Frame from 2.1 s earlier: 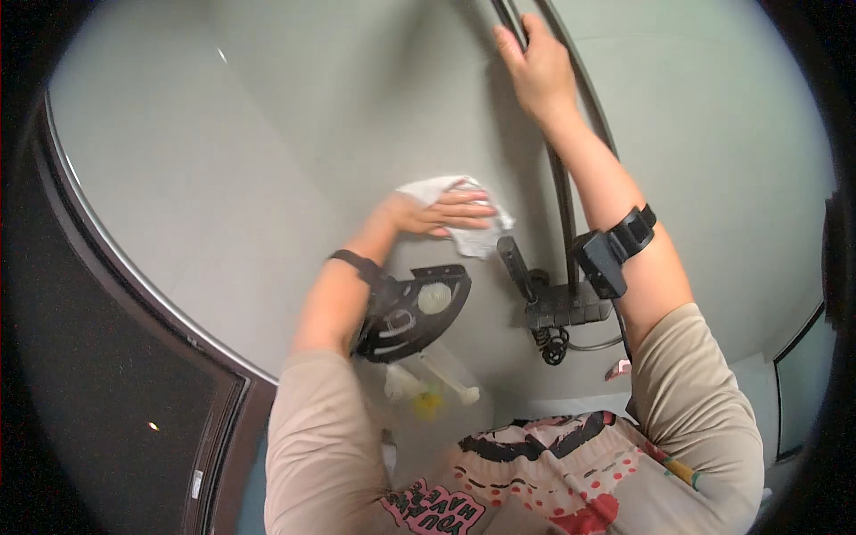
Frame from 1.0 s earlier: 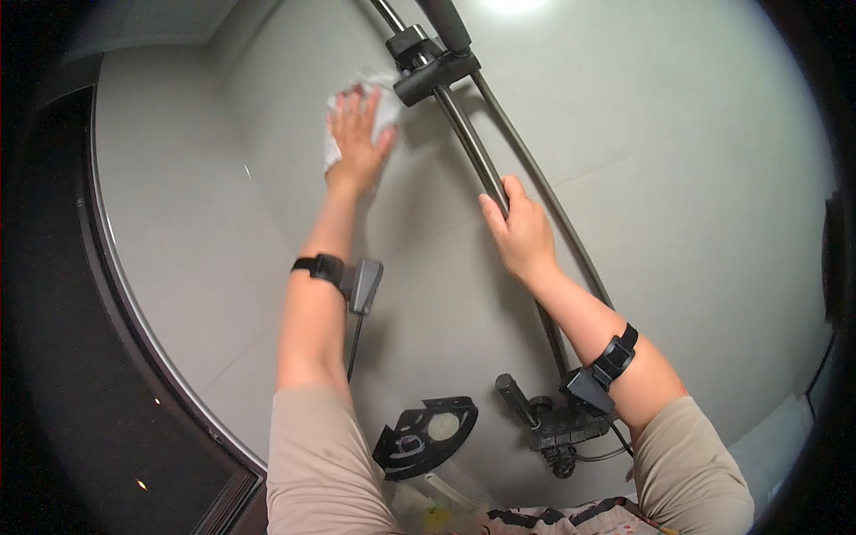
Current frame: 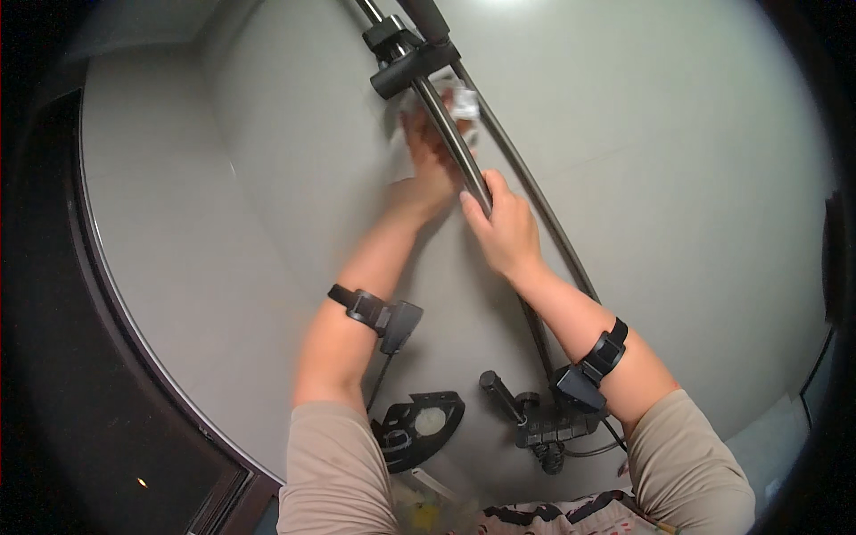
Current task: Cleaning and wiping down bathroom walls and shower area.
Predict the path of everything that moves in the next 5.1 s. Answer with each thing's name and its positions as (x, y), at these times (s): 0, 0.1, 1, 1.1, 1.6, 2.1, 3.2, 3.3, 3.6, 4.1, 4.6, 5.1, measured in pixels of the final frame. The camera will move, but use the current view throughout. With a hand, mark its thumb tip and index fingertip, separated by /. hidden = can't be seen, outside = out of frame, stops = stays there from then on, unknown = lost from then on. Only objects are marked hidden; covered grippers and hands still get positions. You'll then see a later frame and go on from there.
white cleaning cloth: (448, 114) (459, 137) (332, 284) (344, 312) (447, 330) (388, 367) (482, 439) (485, 440) (497, 443) (495, 448) (488, 449) (487, 451)
round pale green scrub brush: (429, 421) (429, 421) (429, 421) (429, 421) (429, 421) (429, 421) (434, 409) (436, 408) (422, 412) (423, 414) (417, 400) (401, 419)
left hand: (459, 154)/(457, 113) (479, 177)/(479, 134) (366, 265)/(327, 253) (366, 290)/(332, 291) (475, 339)/(448, 315) (366, 355)/(360, 346) (438, 422)/(426, 394) (441, 422)/(429, 394) (427, 425)/(414, 400) (431, 424)/(421, 410) (415, 406)/(407, 402) (408, 423)/(395, 420)
right hand: (465, 197)/(480, 190) (463, 195)/(475, 186) (476, 183)/(488, 174) (473, 180)/(486, 168) (472, 183)/(487, 181) (466, 182)/(477, 185) (488, 425)/(475, 422) (491, 427)/(479, 424) (501, 428)/(488, 425) (496, 431)/(484, 429) (490, 428)/(479, 430) (486, 430)/(477, 434)

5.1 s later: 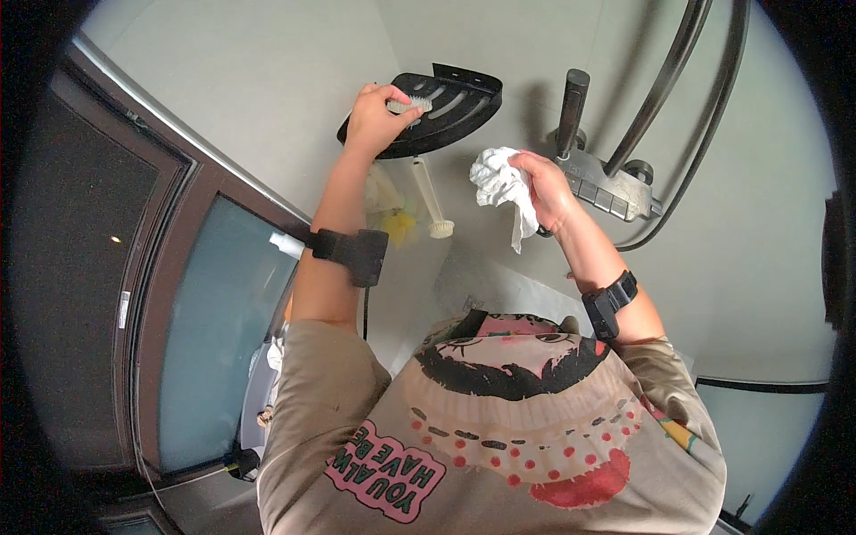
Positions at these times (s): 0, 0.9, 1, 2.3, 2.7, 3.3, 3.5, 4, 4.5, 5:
white cleaning cloth: (502, 185) (502, 191) (504, 191) (385, 127) (367, 139) (397, 138) (398, 135) (460, 112) (437, 93) (408, 87)
round pale green scrub brush: (411, 104) (399, 105) (404, 105) (326, 178) (337, 170) (344, 165) (347, 164) (369, 106) (373, 110) (376, 113)
bunch of blue and pink hair ties: hidden hidden hidden (332, 172) (342, 166) (351, 164) (354, 162) (379, 106) stops
left hand: (417, 112)/(402, 103) (407, 117)/(397, 99) (404, 115)/(403, 98) (324, 173)/(318, 173) (336, 164)/(328, 164) (349, 156)/(341, 157) (350, 156)/(343, 156) (382, 101)/(371, 97) (388, 105)/(372, 102) (390, 108)/(373, 104)
right hand: (512, 159)/(498, 159) (506, 167)/(495, 164) (507, 168)/(495, 165) (388, 134)/(382, 134) (374, 163)/(382, 154) (408, 150)/(410, 147) (410, 132)/(405, 137) (476, 118)/(471, 114) (435, 114)/(444, 105) (423, 111)/(411, 90)

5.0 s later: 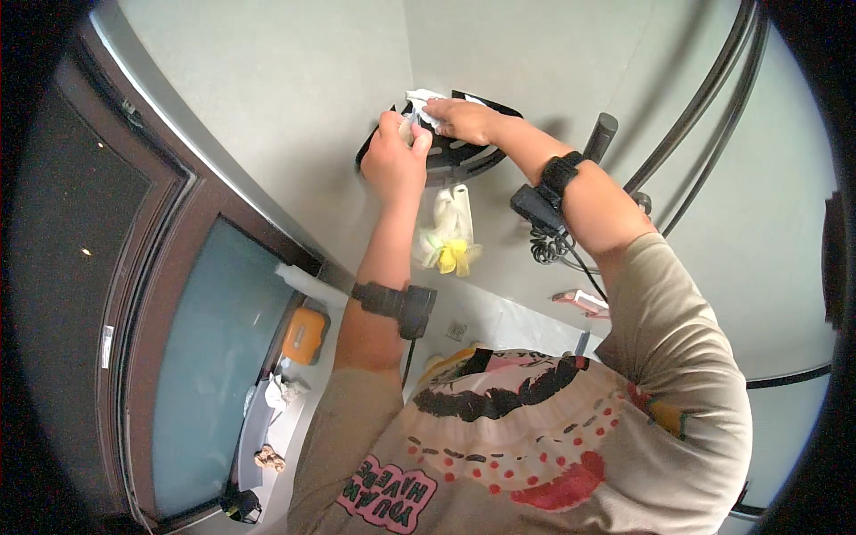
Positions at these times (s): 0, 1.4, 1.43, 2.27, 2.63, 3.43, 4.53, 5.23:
white cleaning cloth: (425, 106) (502, 148) (503, 147) (504, 113) (491, 144) (391, 172) (423, 112) (475, 133)
round pale green scrub brush: (405, 131) (414, 131) (417, 131) (414, 131) (408, 129) (359, 190) (363, 168) (397, 80)
bunch of blue and pink hair ties: (415, 123) (420, 123) (424, 123) (421, 122) (416, 121) (350, 184) (362, 158) (415, 84)
left hand: (418, 127)/(399, 121) (421, 129)/(406, 125) (424, 129)/(408, 124) (422, 129)/(405, 125) (418, 127)/(401, 122) (353, 193)/(337, 190) (363, 166)/(349, 167) (410, 79)/(389, 74)
right hand: (441, 132)/(427, 108) (514, 146)/(506, 142) (512, 141)/(500, 136) (538, 137)/(517, 124) (504, 160)/(492, 148) (391, 179)/(398, 168) (431, 106)/(424, 98) (477, 120)/(477, 123)

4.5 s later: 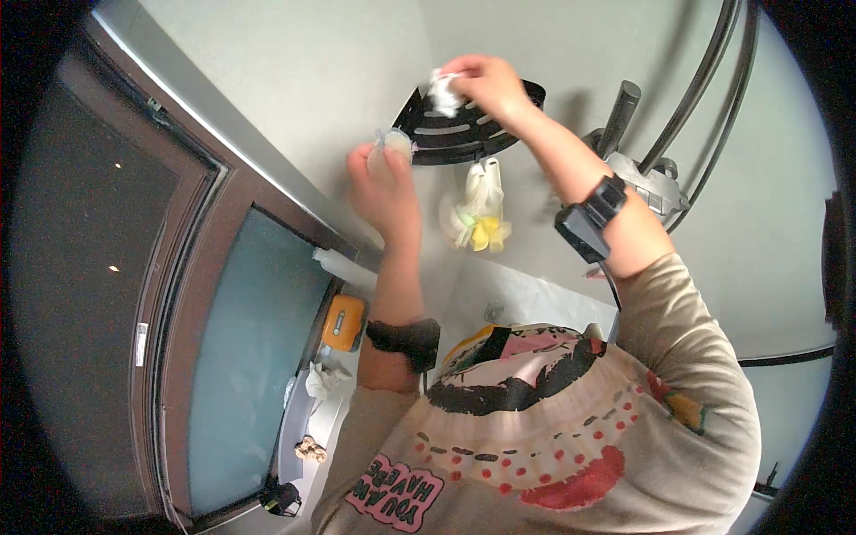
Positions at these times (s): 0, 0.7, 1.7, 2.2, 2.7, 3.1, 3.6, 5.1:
white cleaning cloth: (445, 92) (498, 109) (508, 97) (507, 127) (526, 109) (526, 109) (519, 120) (564, 181)
round pale green scrub brush: (392, 150) (414, 66) (431, 115) stops
bunch of blue and pink hair ties: (392, 138) (433, 67) (454, 88) stops
left hand: (393, 147)/(378, 150) (428, 63)/(406, 60) (439, 118)/(439, 101) (454, 126)/(455, 118) (466, 156)/(458, 142) (457, 163)/(444, 149) (454, 152)/(446, 148) (528, 149)/(525, 141)
right hand: (452, 86)/(444, 79) (499, 97)/(499, 100) (512, 89)/(510, 82) (510, 143)/(502, 123) (529, 120)/(522, 107) (530, 120)/(523, 107) (518, 133)/(512, 117) (611, 161)/(597, 169)

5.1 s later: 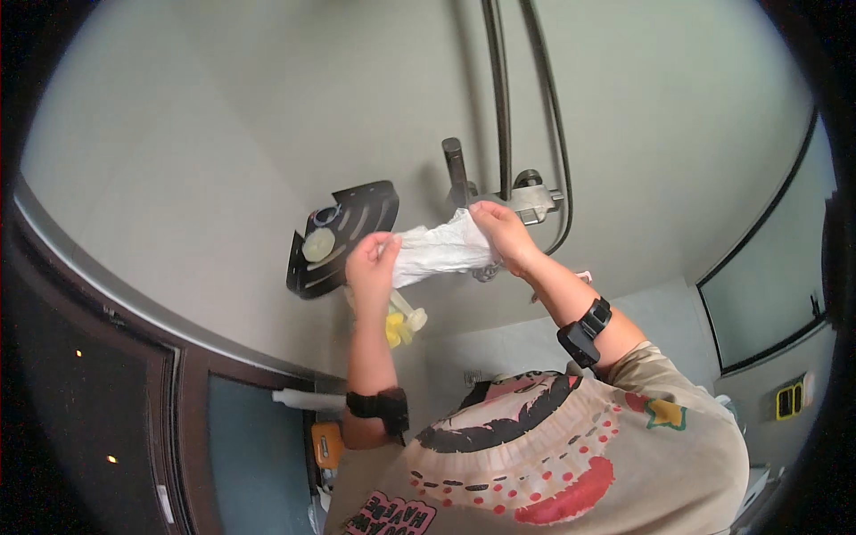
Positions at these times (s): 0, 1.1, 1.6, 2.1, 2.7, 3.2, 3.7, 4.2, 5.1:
white cleaning cloth: (439, 249) (451, 37) outside (511, 58) outside (507, 129) (524, 136) (554, 41) (606, 42)
left hand: (396, 240)/(393, 234) (479, 67)/(468, 39) outside (548, 65)/(521, 50) outside (540, 130)/(517, 127) (548, 142)/(531, 123) (590, 63)/(563, 38) (608, 60)/(615, 38)
right hand: (469, 209)/(462, 222) (629, 148)/(615, 159) (644, 138)/(632, 151) (645, 134)/(634, 147) (624, 153)/(617, 166) (664, 228)/(656, 236) (663, 250)/(656, 260) (661, 199)/(654, 208) (663, 112)/(659, 109)

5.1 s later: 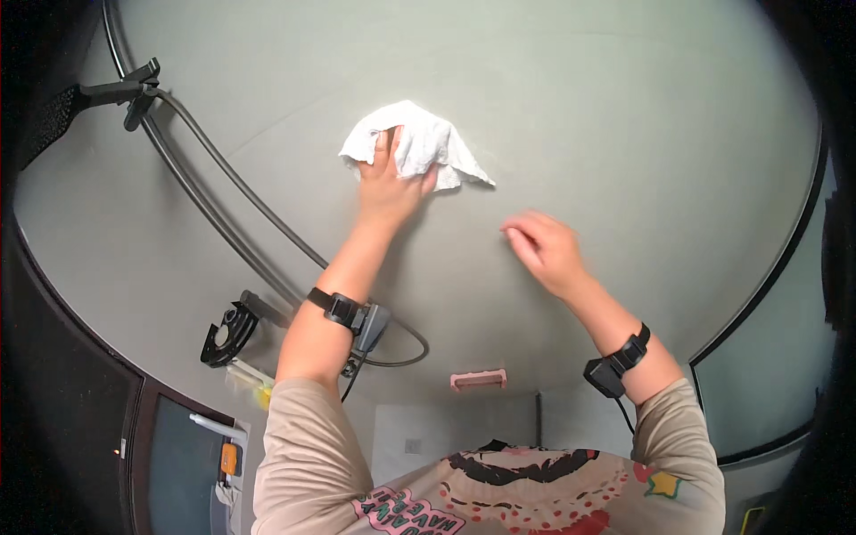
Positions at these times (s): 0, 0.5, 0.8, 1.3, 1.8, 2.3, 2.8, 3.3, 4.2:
white cleaning cloth: (416, 143) (386, 115) (289, 114) (294, 93) (432, 37) (549, 36) (556, 37) outside (193, 8)
left hand: (433, 166)/(425, 133) (395, 127)/(376, 97) (312, 100)/(282, 87) (320, 78)/(286, 64) (478, 41)/(444, 4) (578, 55)/(580, 17) (577, 63)/(582, 22) outside outside/(174, 1)
right hand: (516, 236)/(508, 232) (502, 84)/(507, 32) (551, 41)/outside (553, 43)/outside (558, 43)/outside outside unknown

